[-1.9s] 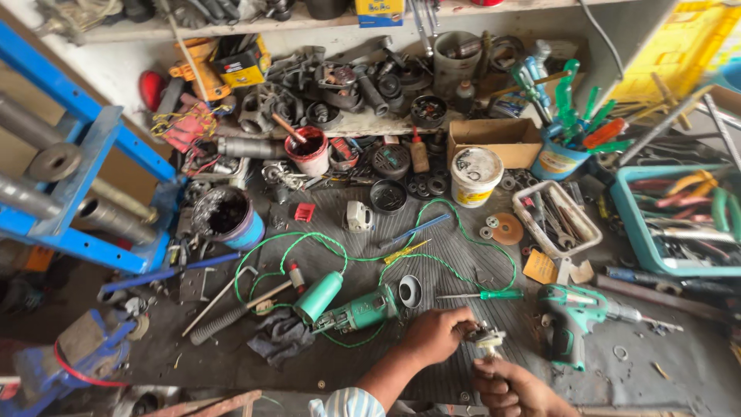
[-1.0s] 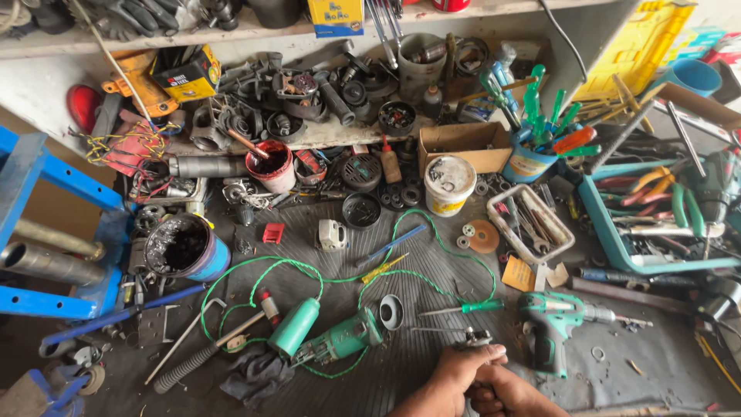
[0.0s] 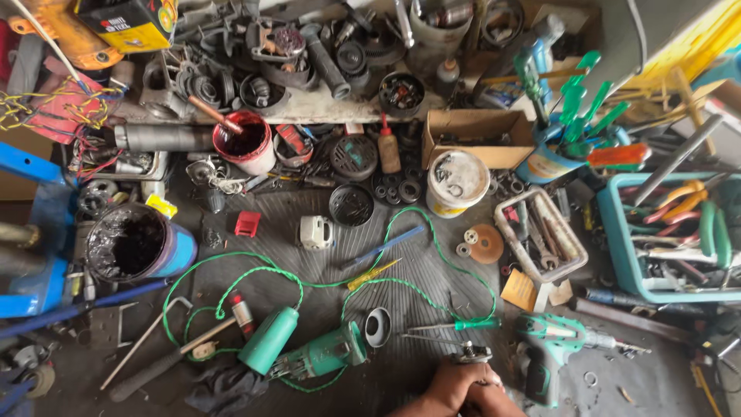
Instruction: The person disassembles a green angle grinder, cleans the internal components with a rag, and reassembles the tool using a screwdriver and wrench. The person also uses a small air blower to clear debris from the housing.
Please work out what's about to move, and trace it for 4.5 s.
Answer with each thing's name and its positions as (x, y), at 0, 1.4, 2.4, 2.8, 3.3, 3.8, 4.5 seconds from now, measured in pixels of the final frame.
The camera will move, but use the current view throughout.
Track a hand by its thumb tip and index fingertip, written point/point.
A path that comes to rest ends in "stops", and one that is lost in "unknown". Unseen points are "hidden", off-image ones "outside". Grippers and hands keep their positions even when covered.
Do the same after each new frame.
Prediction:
grinder armature with round gear housing: (471, 357) (474, 354) (470, 353) (467, 340) (461, 315) (450, 344) (456, 366)
left hand: (498, 365)/(502, 373) (500, 368)/(504, 378) (466, 337)/(466, 330) (455, 331)/(451, 324) (449, 310)/(429, 318) (438, 348)/(435, 321) (434, 368)/(441, 358)
right hand: (444, 366)/(461, 385) (453, 381)/(470, 401) (440, 363)/(462, 385) (443, 350)/(449, 350) (446, 320)/(457, 312) (433, 350)/(455, 323) (435, 404)/(430, 386)

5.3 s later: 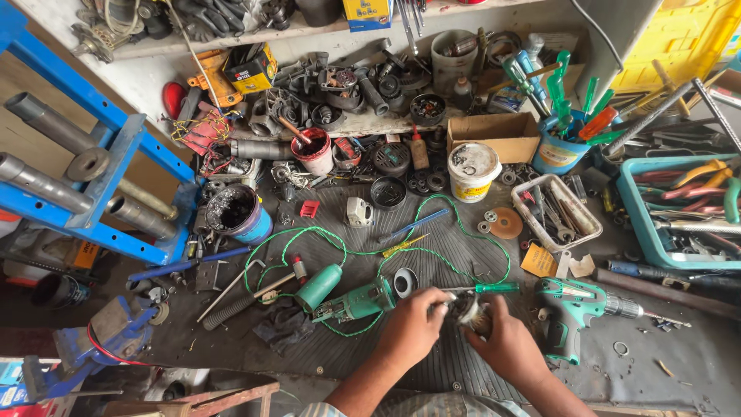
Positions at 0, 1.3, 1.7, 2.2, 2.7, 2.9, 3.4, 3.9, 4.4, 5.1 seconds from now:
left hand: (444, 308)/(446, 298) (442, 308)/(439, 302) (443, 304)/(439, 302) (444, 305)/(442, 299) (444, 298)/(437, 303) (439, 301)/(444, 301) (446, 310)/(449, 301) (432, 283)/(439, 272) (466, 318)/(465, 272) (458, 345)/(477, 298)
right hand: (465, 329)/(484, 303) (462, 337)/(469, 313) (463, 337)/(472, 314) (462, 336)/(471, 313) (461, 335)/(469, 311) (461, 335)/(469, 311) (458, 330)/(469, 311) (459, 327)/(467, 306) (465, 326)/(471, 307) (464, 337)/(463, 315)

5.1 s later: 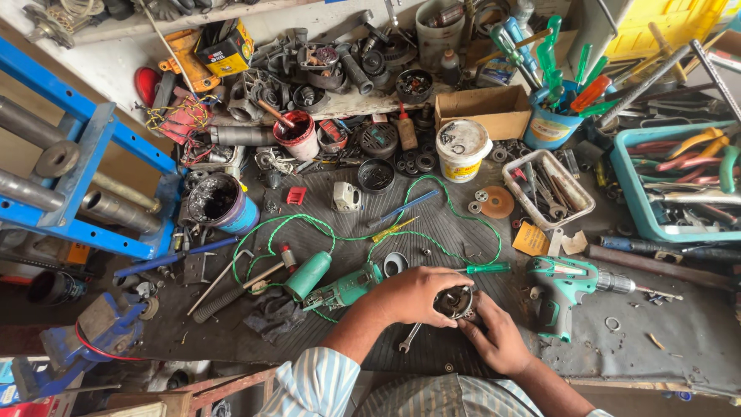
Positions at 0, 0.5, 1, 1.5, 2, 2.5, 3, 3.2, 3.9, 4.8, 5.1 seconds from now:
grinder armature with round gear housing: (455, 302) (450, 291) (447, 291) (454, 299) (456, 306) (458, 307) (474, 301) (472, 305) (469, 308) stops
left hand: (451, 329)/(470, 281) (457, 319)/(461, 270) (467, 304)/(448, 279) (473, 315)/(451, 285) (466, 326)/(455, 279) (476, 323)/(461, 286) (422, 247)/(424, 241) (426, 249)/(425, 249) (456, 298)/(453, 289) (459, 314)/(456, 303) (459, 313)/(457, 301)
right hand: (457, 321)/(455, 299) (454, 310)/(459, 271) (441, 314)/(456, 269) (451, 316)/(454, 269) (442, 316)/(461, 265) (450, 315)/(455, 301) (443, 320)/(456, 277) (443, 328)/(456, 279) (441, 330)/(454, 284) (441, 326)/(451, 280) (441, 326)/(449, 280)

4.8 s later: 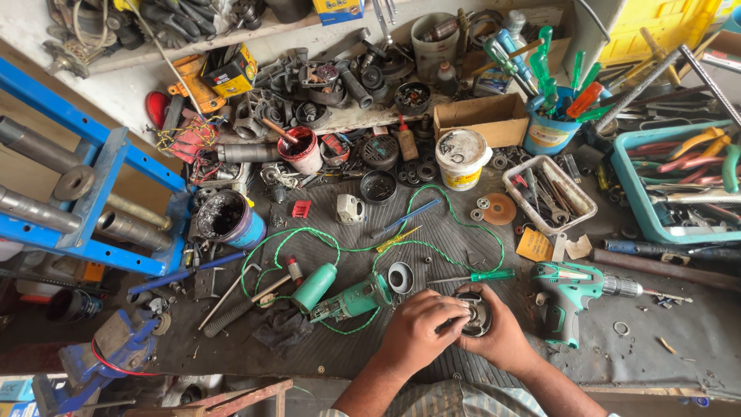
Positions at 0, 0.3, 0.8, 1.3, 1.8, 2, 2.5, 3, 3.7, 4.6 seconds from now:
grinder armature with round gear housing: (474, 316) (471, 316) (468, 316) (463, 318) (471, 312) (464, 316) (461, 320) (475, 316) (466, 304) (463, 289)
red-faced mallet with dark grip: (255, 299) (255, 299) (255, 299) (255, 299) (255, 299) (255, 299) (255, 299) (255, 299) (255, 287) (378, 349)
left hand: (464, 322)/(461, 311) (464, 321)/(461, 309) (466, 320)/(458, 308) (466, 329)/(469, 303) (438, 299)/(426, 270) (465, 323)/(447, 310) (473, 336)/(450, 305) (367, 298)/(352, 291) (260, 296)/(254, 281) (380, 369)/(378, 336)
right hand: (447, 335)/(456, 288) (447, 334)/(454, 288) (443, 334)/(452, 287) (442, 330)/(456, 277) (440, 332)/(453, 285) (443, 335)/(452, 287) (443, 338)/(449, 291) (447, 333)/(462, 289) (439, 318)/(459, 279) (433, 295)/(457, 259)

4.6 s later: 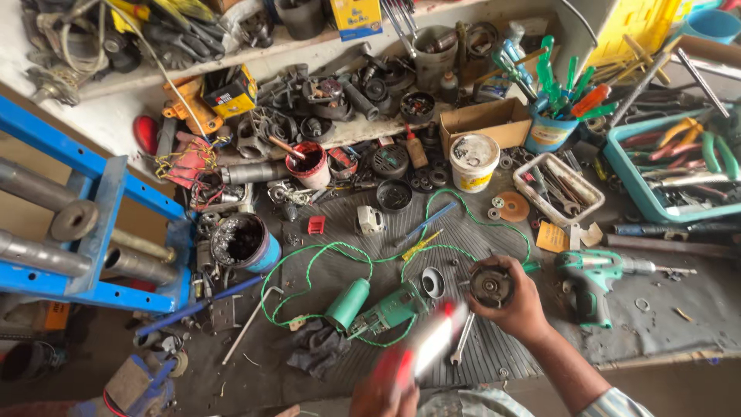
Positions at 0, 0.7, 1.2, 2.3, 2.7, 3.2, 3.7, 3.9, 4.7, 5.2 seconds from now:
grinder armature with round gear housing: (492, 286) (492, 289) (496, 280) (520, 271) (512, 280) (512, 274) (511, 265) (513, 267) (470, 295) (470, 295)
red-faced mallet with dark grip: (415, 357) (437, 317) (441, 326) (450, 332) (454, 324) (453, 321) (456, 350) (458, 393) (320, 294) (304, 303)
left hand: (423, 376)/(419, 343) (429, 369)/(426, 334) (437, 367)/(433, 332) (452, 367)/(442, 330) (453, 366)/(445, 328) (459, 366)/(452, 333) (457, 376)/(450, 352) (436, 383)/(427, 367) (317, 302)/(316, 288) (456, 330)/(456, 300)
right hand: (463, 296)/(482, 258) (465, 302)/(482, 259) (474, 297)/(483, 254) (498, 295)/(500, 245) (486, 297)/(499, 256) (487, 288)/(498, 248) (486, 281)/(496, 243) (485, 283)/(501, 244) (515, 390)/(503, 367) outside/(447, 414)

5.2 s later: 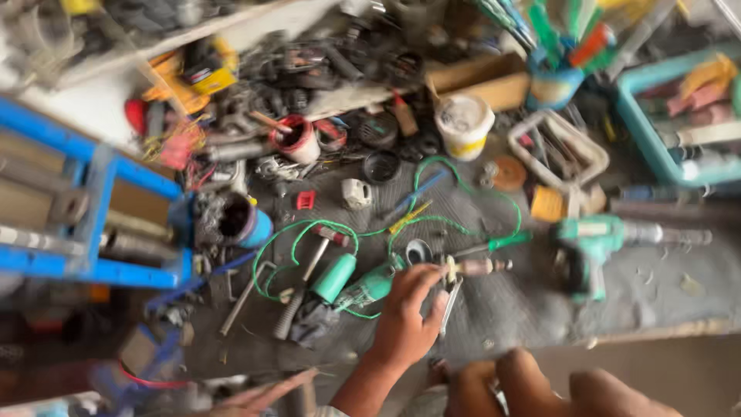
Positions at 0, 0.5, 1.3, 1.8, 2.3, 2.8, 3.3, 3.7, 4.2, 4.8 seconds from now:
grinder armature with round gear housing: (469, 268) (469, 268) (469, 268) (469, 268) (469, 268) (469, 268) (463, 290) (454, 291) (463, 287) (470, 258)
steel combination wrench: (448, 308) (448, 308) (448, 308) (448, 308) (448, 308) (448, 308) (442, 316) (438, 321) (442, 319) (441, 314)
left hand: (442, 300)/(442, 271) (567, 267)/(589, 267) outside (736, 289)/(699, 247) (567, 327)/(565, 319) (468, 348)/(463, 338) (450, 298)/(442, 283) (446, 300)/(438, 294) (449, 289)/(442, 279) (458, 245)/(446, 247)
right hand: outside/(395, 389) (592, 278)/(568, 236) outside outside (554, 305)/(543, 277) (447, 275)/(439, 245) (464, 300)/(460, 272) (464, 299)/(456, 272) (470, 298)/(469, 271) (477, 271)/(479, 243)

